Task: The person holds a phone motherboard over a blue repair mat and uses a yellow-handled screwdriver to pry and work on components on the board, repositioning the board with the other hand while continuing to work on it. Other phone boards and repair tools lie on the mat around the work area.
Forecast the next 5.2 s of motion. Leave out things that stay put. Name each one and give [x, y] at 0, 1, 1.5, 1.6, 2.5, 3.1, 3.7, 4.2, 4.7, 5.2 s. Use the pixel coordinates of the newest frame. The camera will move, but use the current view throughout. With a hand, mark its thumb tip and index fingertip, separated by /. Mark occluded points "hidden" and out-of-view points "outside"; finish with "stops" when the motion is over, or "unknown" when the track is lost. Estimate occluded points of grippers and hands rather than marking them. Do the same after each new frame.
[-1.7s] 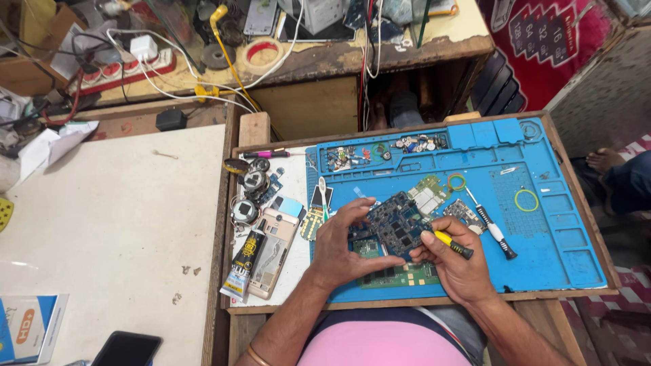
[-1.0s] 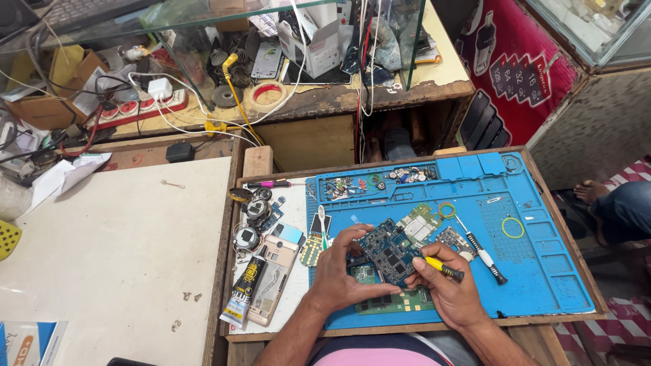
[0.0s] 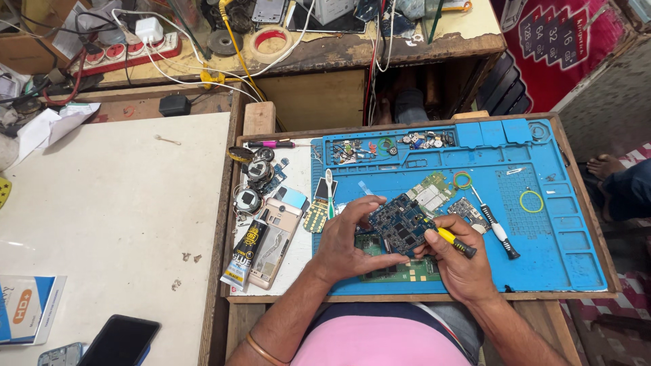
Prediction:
blue phone motherboard: [401, 225] [374, 210] [378, 219] [384, 203] [385, 201] [383, 205] [381, 208] [380, 211] [380, 213] [378, 216]
yellow-handled screwdriver: [448, 237] [422, 220] [427, 231] [430, 220] [428, 220] [426, 221] [426, 224] stops
left hand: [404, 263]/[376, 203] [383, 244]/[356, 182] [385, 258]/[358, 190] [385, 250]/[359, 180] [386, 245]/[356, 177] [387, 246]/[357, 179] [386, 250]/[357, 184] [386, 255]/[360, 183] stops
right hand: [432, 235]/[430, 226] [406, 221]/[405, 214] [410, 228]/[410, 221] [412, 219]/[413, 213] [411, 218]/[411, 212] [410, 219]/[411, 214] [408, 222]/[408, 216] [408, 224]/[408, 220] stops

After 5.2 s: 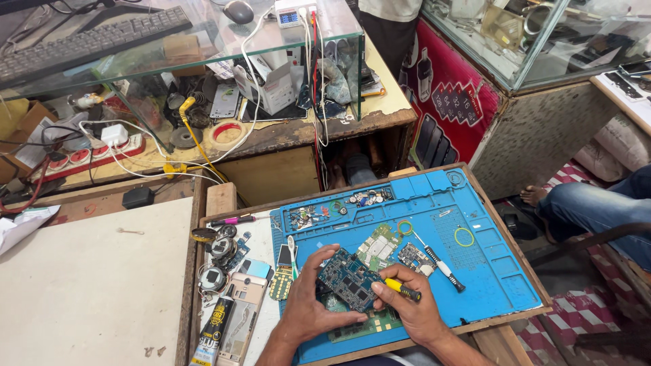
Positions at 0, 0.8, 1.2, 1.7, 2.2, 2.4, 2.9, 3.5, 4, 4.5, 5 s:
blue phone motherboard: [349, 280] [349, 279] [354, 267] [354, 268] [354, 271] stops
yellow-handled screwdriver: [395, 286] [395, 284] [397, 281] [396, 281] [398, 280] [398, 281] [409, 274] stops
left hand: [364, 323]/[331, 250] [364, 322]/[333, 251] [361, 312]/[327, 247] [359, 312]/[324, 251] [360, 314]/[322, 254] [360, 316]/[325, 252] [354, 299]/[332, 257] [354, 297]/[334, 264] [353, 296]/[334, 258] [354, 297]/[336, 257] [353, 296]/[337, 251]
right hand: [377, 288]/[378, 283] [377, 286]/[378, 281] [381, 281]/[381, 276] [379, 282]/[380, 276] [382, 282]/[382, 276] [382, 283]/[382, 276] [396, 272]/[392, 267] [395, 273]/[392, 269] [393, 274]/[391, 270] [393, 275]/[391, 272] [388, 275]/[385, 269]

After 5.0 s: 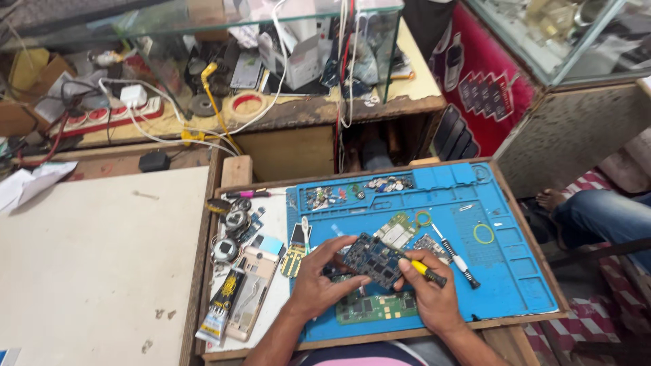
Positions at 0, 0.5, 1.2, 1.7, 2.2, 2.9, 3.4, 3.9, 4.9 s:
left hand: [367, 283]/[355, 236] [364, 278]/[350, 235] [363, 273]/[348, 237] [362, 272]/[346, 235] [361, 270]/[346, 237] [362, 271]/[345, 239] [362, 270]/[347, 233] [363, 271]/[350, 233] [364, 277]/[353, 232]

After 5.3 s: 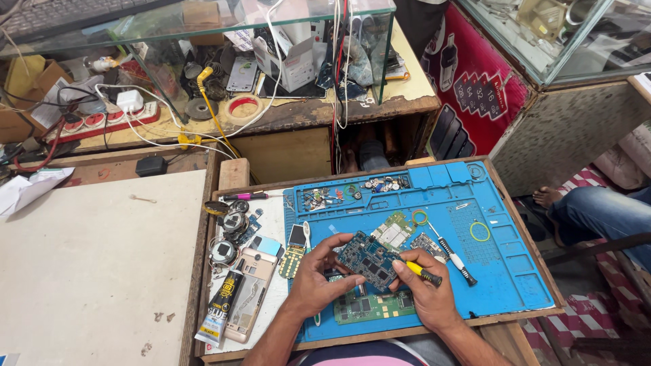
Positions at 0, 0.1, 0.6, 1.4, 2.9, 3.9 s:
blue phone motherboard: [369, 260] [369, 261] [380, 269] [366, 253] stops
yellow-handled screwdriver: [415, 268] [415, 268] [424, 266] [415, 293] [396, 293] [393, 299]
left hand: [361, 282]/[352, 237] [361, 283]/[352, 239] [366, 295]/[354, 239] [362, 283]/[339, 241] stops
right hand: [397, 266]/[394, 264] [398, 266]/[395, 264] [408, 263]/[405, 260] [413, 294]/[403, 276] [391, 297]/[386, 279] [388, 302]/[382, 285]

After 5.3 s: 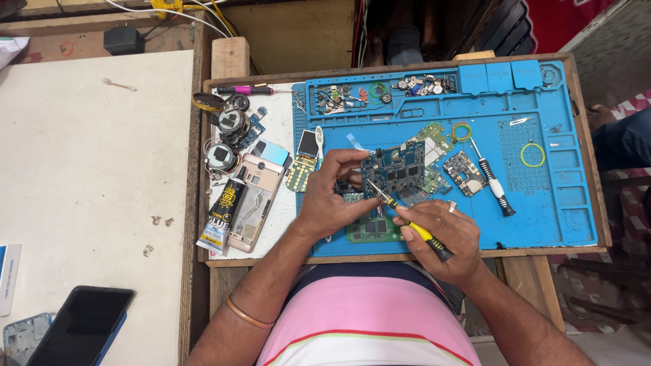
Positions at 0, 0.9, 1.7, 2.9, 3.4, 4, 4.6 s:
blue phone motherboard: [393, 171] [393, 168] [391, 166] [386, 164] [389, 166] [384, 159] [386, 161]
yellow-handled screwdriver: [413, 224] [417, 222] [412, 229] [425, 220] [425, 218] [423, 222] [423, 224]
left hand: [381, 201]/[364, 155] [382, 199]/[364, 154] [384, 195]/[362, 151] [380, 195]/[354, 151] [382, 197]/[358, 153] [378, 193]/[349, 149] [378, 195]/[351, 149]
right hand: [405, 227]/[402, 207] [408, 224]/[405, 206] [402, 232]/[399, 214] [418, 220]/[415, 203] [416, 220]/[413, 203] [415, 221]/[410, 207] [415, 224]/[411, 208]

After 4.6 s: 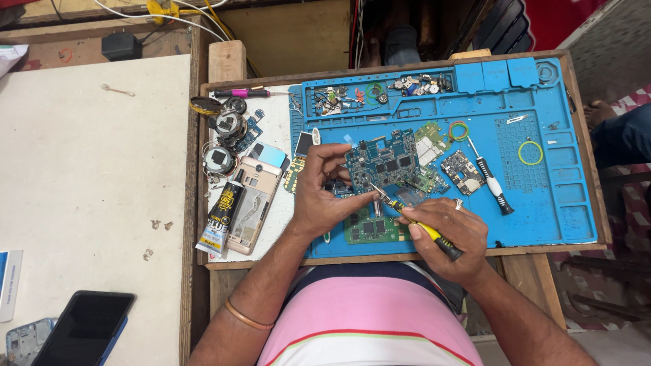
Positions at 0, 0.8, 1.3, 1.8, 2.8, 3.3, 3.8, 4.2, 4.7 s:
blue phone motherboard: [382, 162] [381, 160] [380, 157] [374, 151] [371, 149] [373, 150] [386, 167] [397, 177] [392, 182]
yellow-handled screwdriver: [420, 224] [420, 226] [433, 209] [436, 209] [431, 211] [458, 202] [466, 182] [456, 191] [452, 196]
left hand: [375, 196]/[348, 150] [376, 194]/[345, 149] [376, 193]/[343, 146] [373, 189]/[338, 142] [370, 186]/[334, 140] [370, 186]/[334, 142] [380, 204]/[351, 149] [386, 211]/[366, 154] [391, 222]/[373, 151]
right hand: [413, 224]/[408, 208] [413, 225]/[408, 213] [428, 214]/[428, 196] [431, 213]/[431, 194] [427, 217]/[427, 199] [452, 207]/[452, 190] [459, 188]/[457, 169] [436, 193]/[440, 176] [429, 197]/[433, 179]

